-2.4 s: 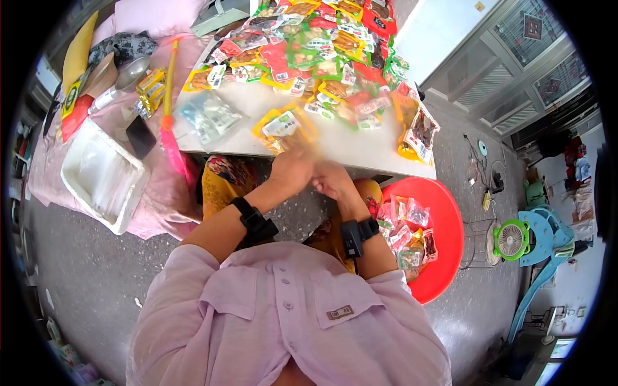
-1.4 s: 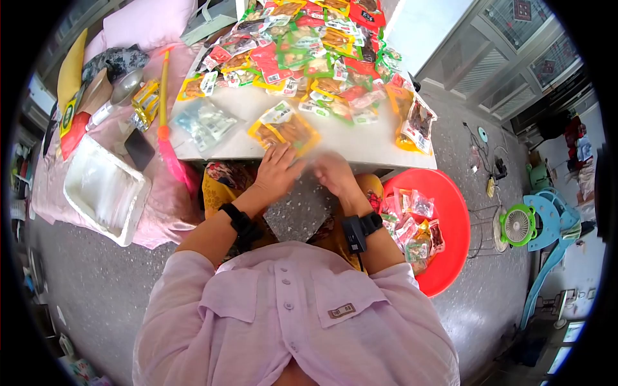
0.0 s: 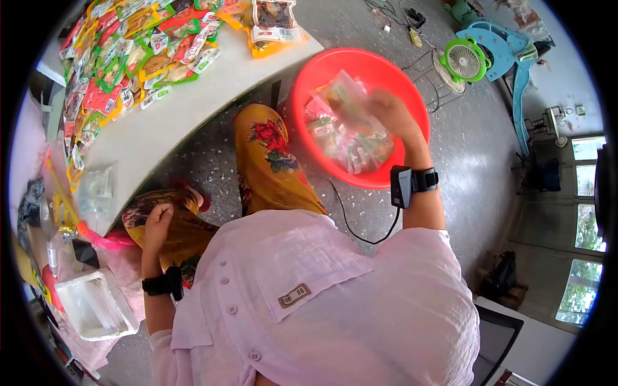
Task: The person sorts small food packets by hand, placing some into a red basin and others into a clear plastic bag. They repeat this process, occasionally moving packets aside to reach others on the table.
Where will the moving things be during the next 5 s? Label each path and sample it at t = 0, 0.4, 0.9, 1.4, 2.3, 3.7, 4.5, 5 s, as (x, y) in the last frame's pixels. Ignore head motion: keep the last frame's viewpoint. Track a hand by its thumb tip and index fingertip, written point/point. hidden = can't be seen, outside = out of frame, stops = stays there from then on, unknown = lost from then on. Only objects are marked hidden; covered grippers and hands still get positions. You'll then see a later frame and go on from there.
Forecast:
yellow snack packet in a clear bag: (343, 100) (360, 128) (376, 109) (361, 98) stops
empty clear plastic bag: hidden hidden hidden hidden (95, 306) (87, 321) (100, 264) (125, 229)
left hand: (169, 211)/(170, 207) (166, 213)/(169, 209) (165, 211)/(167, 209) (154, 214)/(155, 212) (91, 306)/(89, 307) (71, 316)/(76, 323) (54, 278)/(57, 239) (81, 255)/(92, 215)
right hand: (368, 105)/(367, 106) (367, 137)/(368, 139) (402, 96)/(403, 99) (322, 103)/(322, 103) (237, 131)/(233, 125) (233, 131)/(227, 127) (115, 214)/(112, 228) (123, 229)/(114, 238)

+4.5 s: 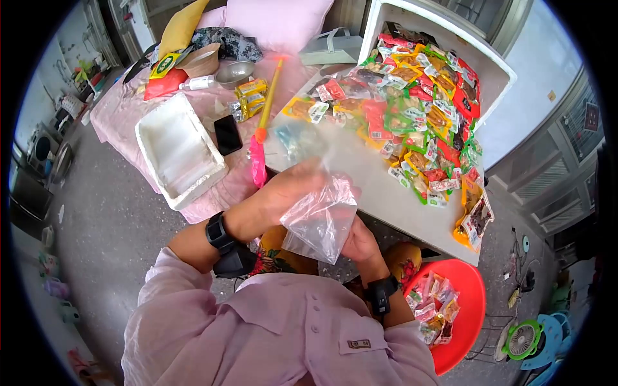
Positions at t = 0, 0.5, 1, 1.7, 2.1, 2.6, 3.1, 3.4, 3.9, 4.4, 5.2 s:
empty clear plastic bag: (320, 214) (368, 239) (336, 208) (339, 184) (347, 179) (349, 179) (373, 182) (380, 181) (382, 177) (370, 171) (377, 175)
yellow-orange snack packet: (415, 164) (415, 164) (415, 164) (415, 164) (415, 164) (415, 164) (415, 164) (415, 164) (415, 164) (416, 158) (432, 188)
left hand: (328, 176)/(349, 171) (359, 214)/(379, 211) (306, 180)/(312, 180) (313, 164)/(307, 161) (366, 213)/(361, 204) (366, 205)/(361, 204) (366, 201)/(370, 182) (373, 199)/(375, 185) (373, 196)/(372, 195) stops
right hand: (357, 215)/(327, 204) (349, 226)/(328, 213) (378, 228)/(372, 223) (378, 205)/(379, 206) (373, 200)/(373, 200) (374, 199)/(370, 200) (377, 199)/(376, 201) (378, 199)/(379, 201) (398, 186)/(399, 187) (408, 155)/(414, 156) (442, 204)/(441, 201)

